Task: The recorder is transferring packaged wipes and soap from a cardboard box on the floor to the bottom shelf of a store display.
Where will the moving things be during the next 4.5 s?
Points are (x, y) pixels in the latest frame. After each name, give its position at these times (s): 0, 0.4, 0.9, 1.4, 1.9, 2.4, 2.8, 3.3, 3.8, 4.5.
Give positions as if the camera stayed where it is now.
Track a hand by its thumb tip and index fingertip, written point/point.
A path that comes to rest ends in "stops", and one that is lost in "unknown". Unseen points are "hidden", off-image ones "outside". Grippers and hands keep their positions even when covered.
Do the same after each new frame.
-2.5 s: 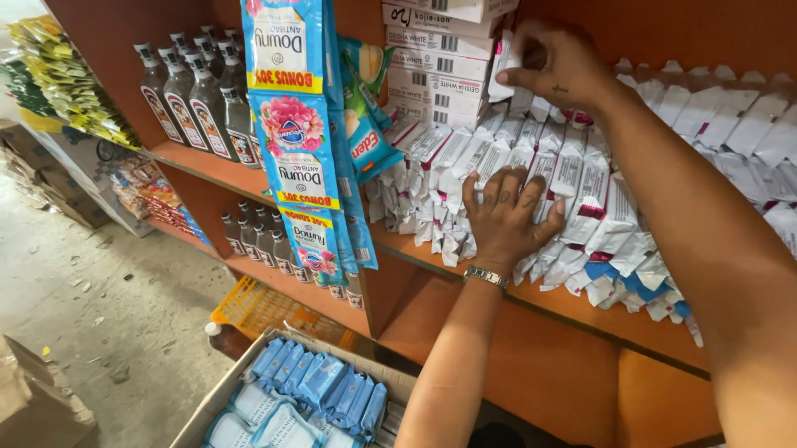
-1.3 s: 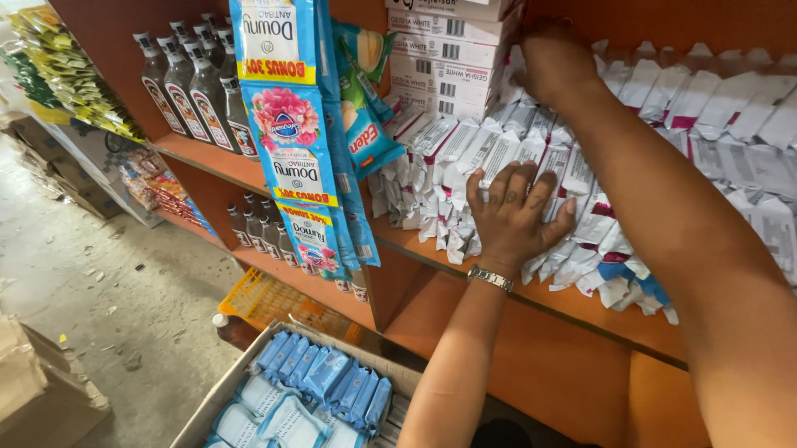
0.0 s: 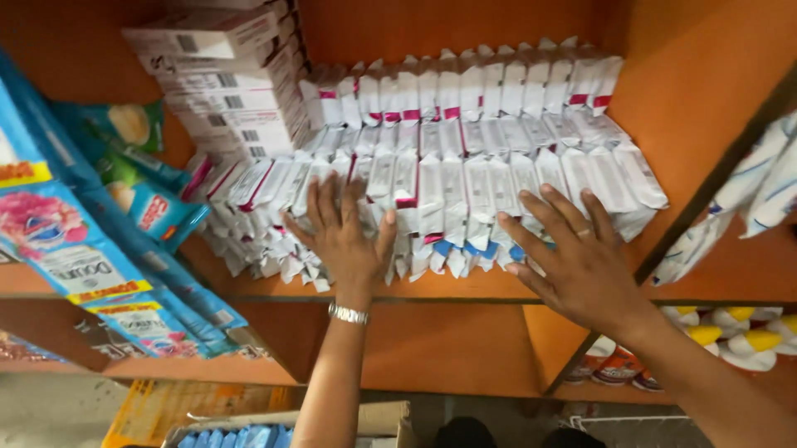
white and pink soap packet: hidden hidden hidden hidden hidden hidden hidden outside outside (514, 385)
left hand: (394, 210)/(361, 183) (503, 190)/(481, 151) (491, 183)/(467, 150) (442, 413)/(408, 366) outside outside outside outside outside (463, 357)/(441, 314)
right hand: (513, 269)/(504, 218) (510, 204)/(518, 162) (503, 193)/(512, 160) (511, 371)/(507, 343) outside outside outside (356, 443)/outside (383, 434)/(367, 420) (502, 429)/(515, 352)

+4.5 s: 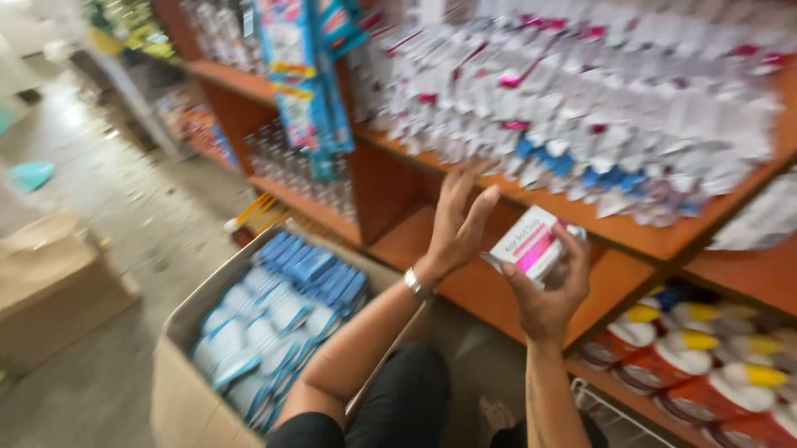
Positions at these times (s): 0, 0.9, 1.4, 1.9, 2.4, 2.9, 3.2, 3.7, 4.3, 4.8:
white and pink soap packet: (529, 246) outside outside outside (792, 55) hidden hidden hidden hidden hidden
left hand: (496, 193)/(497, 162) (689, 163)/(674, 122) (687, 167)/(672, 124) (687, 164)/(676, 124) (688, 157)/(678, 120) (531, 194)/(527, 145) (400, 269)/(397, 242) (414, 324)/(413, 309) (418, 322)/(418, 305) (377, 309)/(368, 309)
right hand: (501, 267)/(545, 228) (757, 114)/outside outside outside outside (528, 152)/(524, 138) (396, 255)/(391, 244) (391, 297)/(387, 292) (391, 298)/(389, 295) (391, 303)/(386, 288)

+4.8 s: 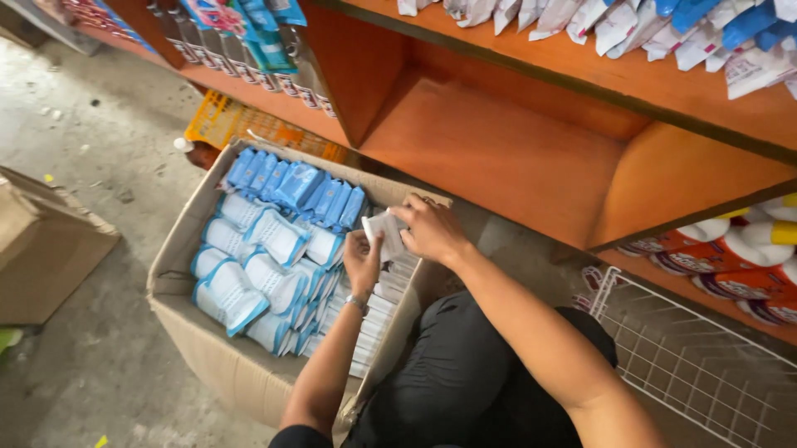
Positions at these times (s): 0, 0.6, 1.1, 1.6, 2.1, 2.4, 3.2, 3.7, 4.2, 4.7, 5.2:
white and pink soap packet: (386, 233) (399, 207) (482, 174) outside outside outside outside hidden hidden hidden hidden
left hand: (383, 234)/(372, 235) (351, 207)/(394, 203) (449, 153)/(463, 149) (661, 78)/(702, 73) (635, 123)/(659, 100) (638, 123)/(658, 97) (627, 129)/(644, 104) (566, 123)/(589, 97) (328, 250)/(341, 236) (367, 285)/(374, 279) (391, 258)/(386, 253)
right hand: (403, 233)/(392, 214) (400, 250)/(401, 168) (447, 227)/(503, 134) (785, 103)/outside outside outside outside outside (334, 223)/(331, 213) (372, 256)/(369, 247) (395, 240)/(395, 231)

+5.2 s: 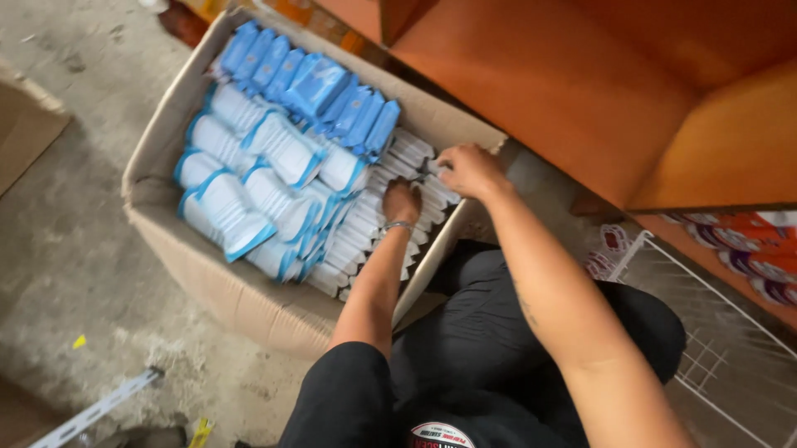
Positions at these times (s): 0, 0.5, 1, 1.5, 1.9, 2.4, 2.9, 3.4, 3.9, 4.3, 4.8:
white and pink soap packet: hidden hidden (409, 170) (415, 178) (513, 172) hidden hidden hidden hidden hidden hidden
left hand: (417, 187)/(410, 181) (421, 193)/(421, 185) (373, 179)/(376, 173) (367, 192)/(373, 192) (417, 154)/(419, 153) outside outside outside outside outside outside
right hand: (440, 175)/(439, 163) (442, 178)/(436, 164) (418, 161)/(424, 149) (426, 145)/(416, 138) (557, 191)/(499, 103) outside unknown

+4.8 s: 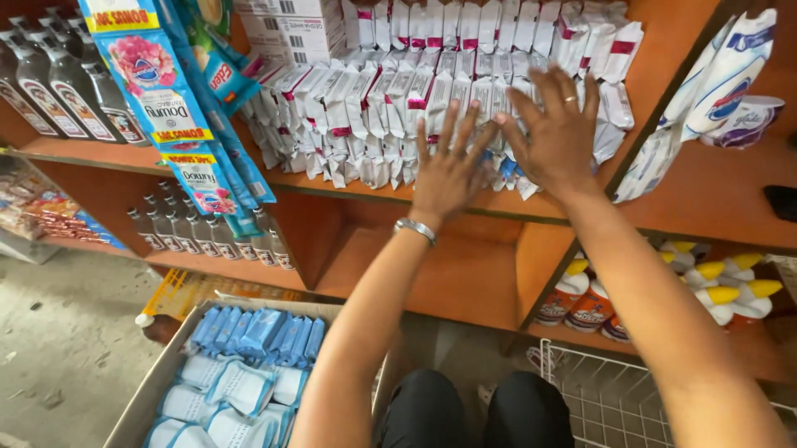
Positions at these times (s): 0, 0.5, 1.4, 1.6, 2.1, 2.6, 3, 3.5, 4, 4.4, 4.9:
white and pink soap packet: hidden hidden hidden hidden hidden hidden hidden hidden (316, 383) (298, 403) (299, 353)
left hand: (494, 165)/(493, 118) (493, 99)/(475, 108) (491, 108)/(483, 83) (455, 158)/(457, 132) (341, 315)/(341, 302) (349, 382)/(354, 369) (376, 387)/(373, 375) (367, 382)/(365, 375) (306, 411)/(306, 412) (285, 423)/(286, 414) (289, 373)/(300, 359)
right hand: (499, 119)/(511, 93) (495, 119)/(520, 105) (499, 127)/(521, 96) (471, 164)/(473, 135) (347, 317)/(336, 293) (363, 378)/(347, 362) (366, 376)/(362, 365) (367, 374)/(364, 365) (325, 358)/(322, 370) (298, 370)/(289, 370) (308, 416)/(316, 317)

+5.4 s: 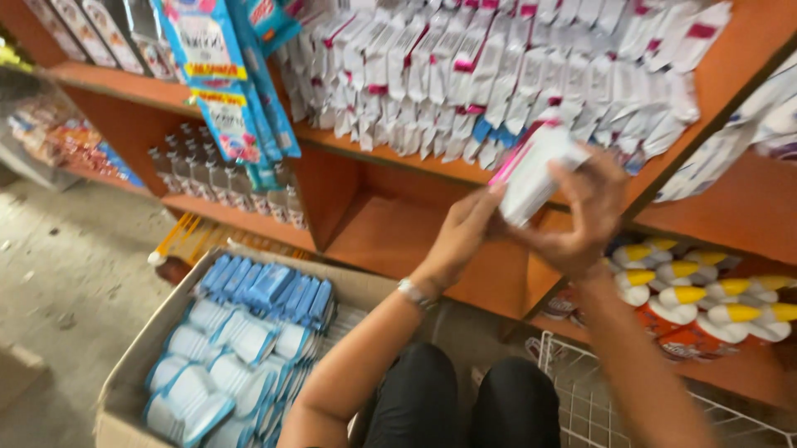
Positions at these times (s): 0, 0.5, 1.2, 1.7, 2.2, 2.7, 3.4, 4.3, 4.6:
white and pink soap packet: (537, 169) outside (619, 21) (616, 19) hidden hidden hidden hidden hidden
left hand: (495, 191)/(507, 184) (605, 121)/(601, 65) (602, 131)/(598, 85) (603, 127)/(601, 78) (514, 121)/(511, 67) (356, 277)/(346, 253) (380, 337)/(376, 321) (376, 346)/(371, 335) (359, 344)/(347, 340)
right hand: (503, 215)/(556, 166) (610, 54)/outside (612, 31)/(605, 6) (621, 24)/outside unknown

